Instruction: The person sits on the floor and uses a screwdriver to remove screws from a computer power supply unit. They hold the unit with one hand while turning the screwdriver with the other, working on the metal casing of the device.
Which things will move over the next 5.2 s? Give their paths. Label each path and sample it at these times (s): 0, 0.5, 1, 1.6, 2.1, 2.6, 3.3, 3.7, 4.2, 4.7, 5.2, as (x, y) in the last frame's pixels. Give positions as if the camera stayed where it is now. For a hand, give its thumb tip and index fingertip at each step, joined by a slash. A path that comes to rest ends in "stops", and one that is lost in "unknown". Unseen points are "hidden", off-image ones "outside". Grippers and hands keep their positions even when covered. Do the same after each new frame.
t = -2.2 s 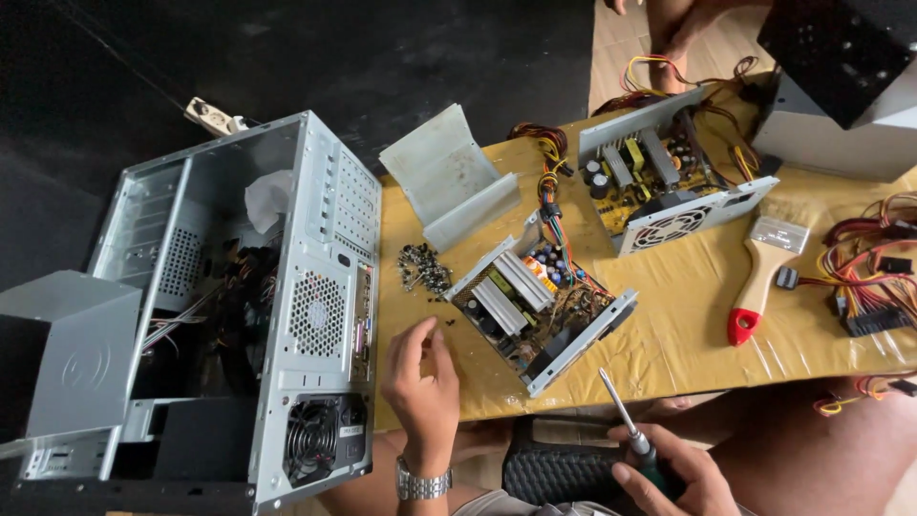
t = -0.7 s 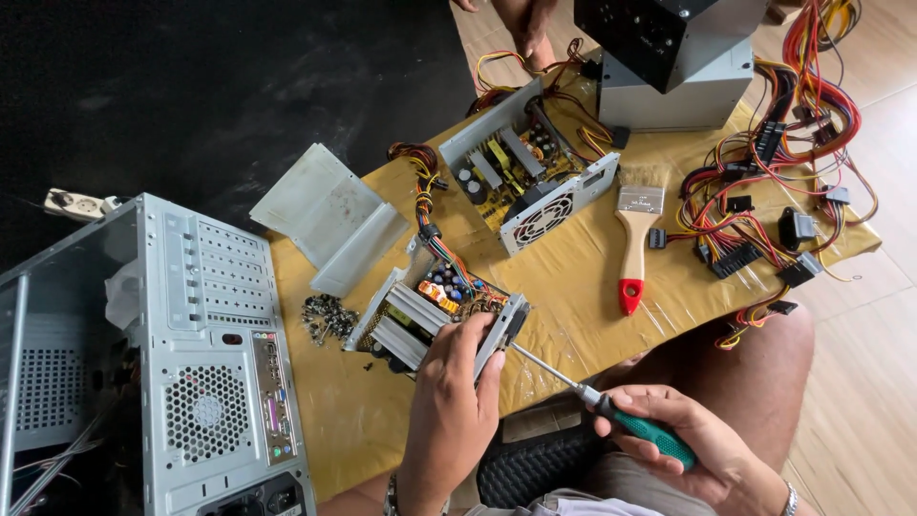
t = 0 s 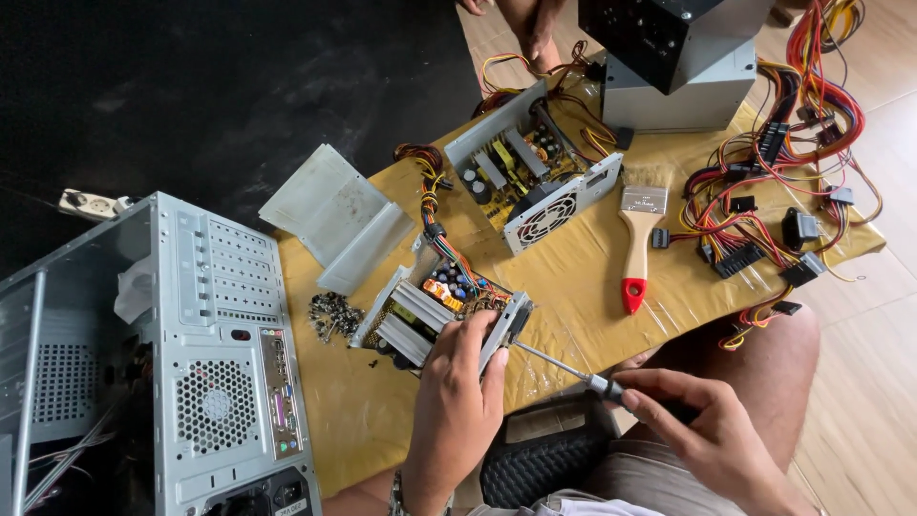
right hand: (629, 400)/(610, 382) (626, 389)/(624, 446) (629, 394)/(611, 384) (623, 413)/(628, 388) (628, 408)/(630, 383) (622, 419)/(631, 385) (620, 408)/(628, 389) (621, 406)/(628, 389) (619, 407)/(630, 389) (615, 409)/(626, 387) (628, 403)/(624, 386)

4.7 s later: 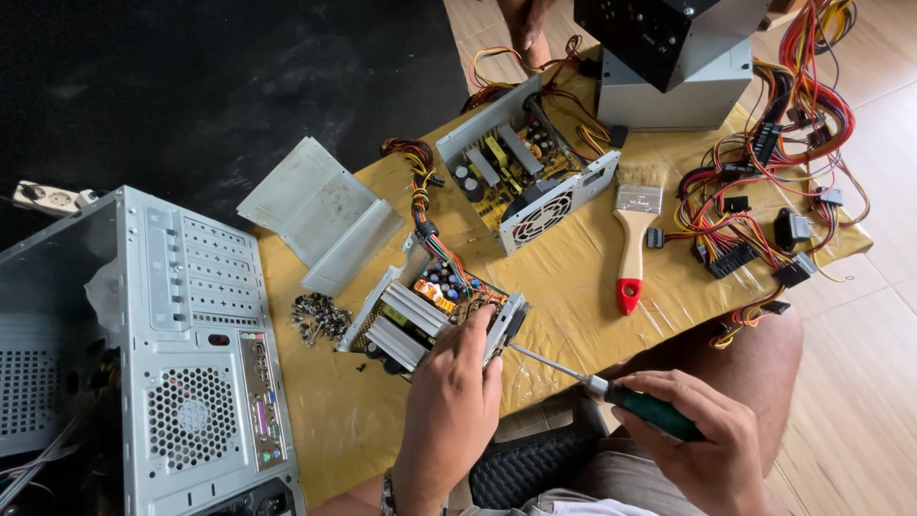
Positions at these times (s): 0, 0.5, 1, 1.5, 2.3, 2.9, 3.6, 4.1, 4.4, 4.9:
left hand: (492, 360)/(492, 308) (492, 361)/(493, 309) (492, 361)/(495, 309) (491, 360)/(493, 308) (498, 356)/(491, 310) (546, 387)/(552, 378) (553, 376)/(548, 374) (573, 374)/(550, 393) (567, 376)/(554, 382) (514, 357)/(528, 337)
right hand: (611, 411)/(622, 389) (624, 406)/(620, 388) (628, 406)/(625, 383) (616, 416)/(624, 391) (619, 418)/(625, 400) (613, 418)/(623, 399) (625, 413)/(624, 405) (641, 427)/(627, 396) (629, 438)/(629, 408) (621, 429)/(626, 416)

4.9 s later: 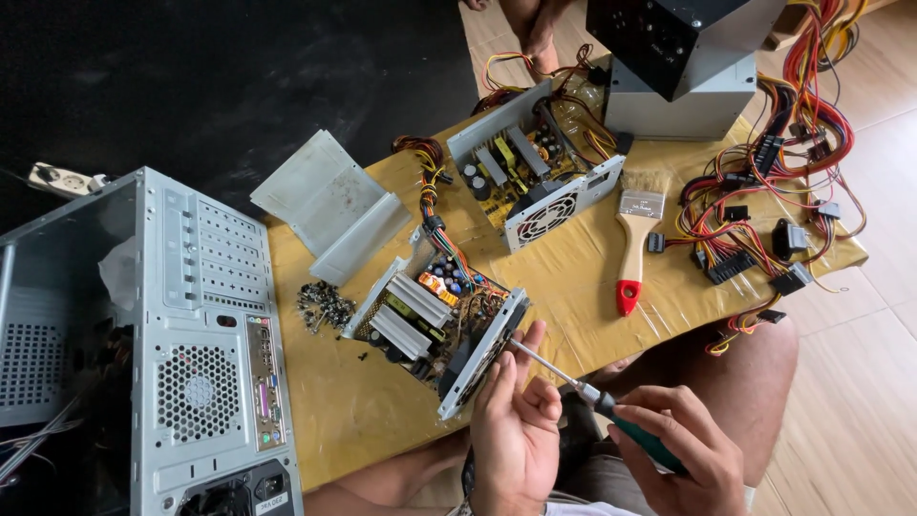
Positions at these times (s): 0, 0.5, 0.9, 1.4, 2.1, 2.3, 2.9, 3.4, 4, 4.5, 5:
green-handled screwdriver: (599, 401) (598, 401) (597, 401) (588, 402) (603, 391) (598, 394) (597, 394) (601, 401) (623, 397) (626, 394) (620, 382)
small metal screw: hidden hidden hidden hidden hidden hidden hidden (513, 341) (514, 339) (519, 341) (385, 475)
left hand: (510, 353)/(524, 335) (506, 353)/(521, 334) (505, 356)/(520, 331) (504, 357)/(520, 330) (500, 355)/(524, 332) (500, 356)/(524, 331) (499, 357)/(524, 331) (503, 357)/(525, 329) (507, 344)/(521, 336) (521, 343)/(538, 342) (386, 474)/(426, 466)
right hand: (610, 426)/(615, 414) (609, 427)/(615, 414) (605, 430)/(612, 412) (617, 411)/(592, 404) (612, 407)/(628, 392) (605, 408)/(619, 401) (604, 408)/(614, 406) (603, 420)/(617, 413) (623, 421)/(644, 412) (625, 414)/(646, 407) (626, 407)/(638, 392)

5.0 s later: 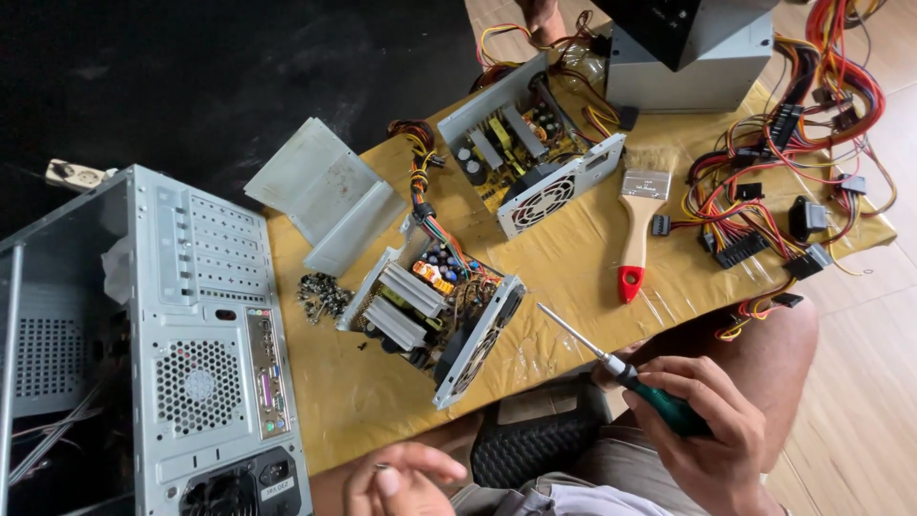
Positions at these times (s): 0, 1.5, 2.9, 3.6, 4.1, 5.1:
left hand: (381, 466)/(424, 456) (524, 311)/(525, 251) (514, 332)/(535, 290) (524, 326)/(535, 291) stops
right hand: (628, 396)/(641, 382) (637, 392)/(635, 378) (624, 406)/(620, 363) (666, 369)/(639, 355) (649, 391)/(644, 362) (644, 389)/(636, 367)

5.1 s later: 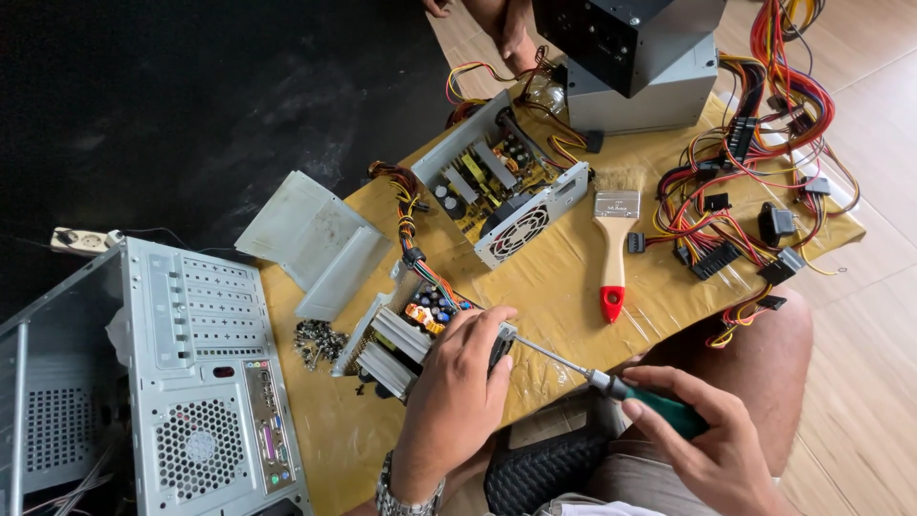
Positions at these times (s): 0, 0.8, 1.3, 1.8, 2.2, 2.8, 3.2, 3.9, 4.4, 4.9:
left hand: (506, 359)/(513, 318) (511, 376)/(509, 317) (491, 374)/(510, 315) (489, 372)/(509, 313) (493, 373)/(507, 314) (498, 371)/(510, 317) (501, 368)/(511, 318) stops

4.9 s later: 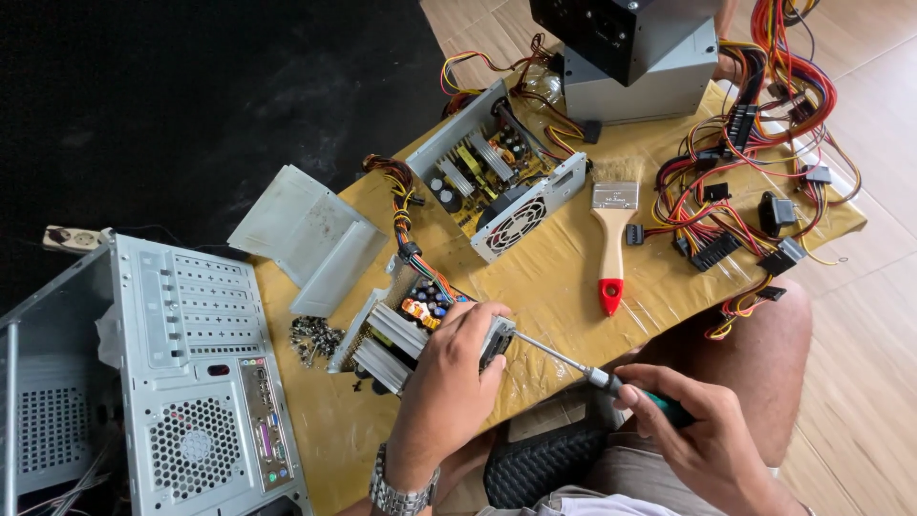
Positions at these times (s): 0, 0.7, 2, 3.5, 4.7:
left hand: (498, 358)/(508, 315) (504, 360)/(508, 317) (500, 357)/(508, 316) (507, 358)/(507, 317) (507, 346)/(504, 341)
right hand: (624, 401)/(617, 377) (622, 401)/(623, 378) (620, 406)/(629, 378) (627, 398)/(635, 375) (630, 419)/(640, 391)

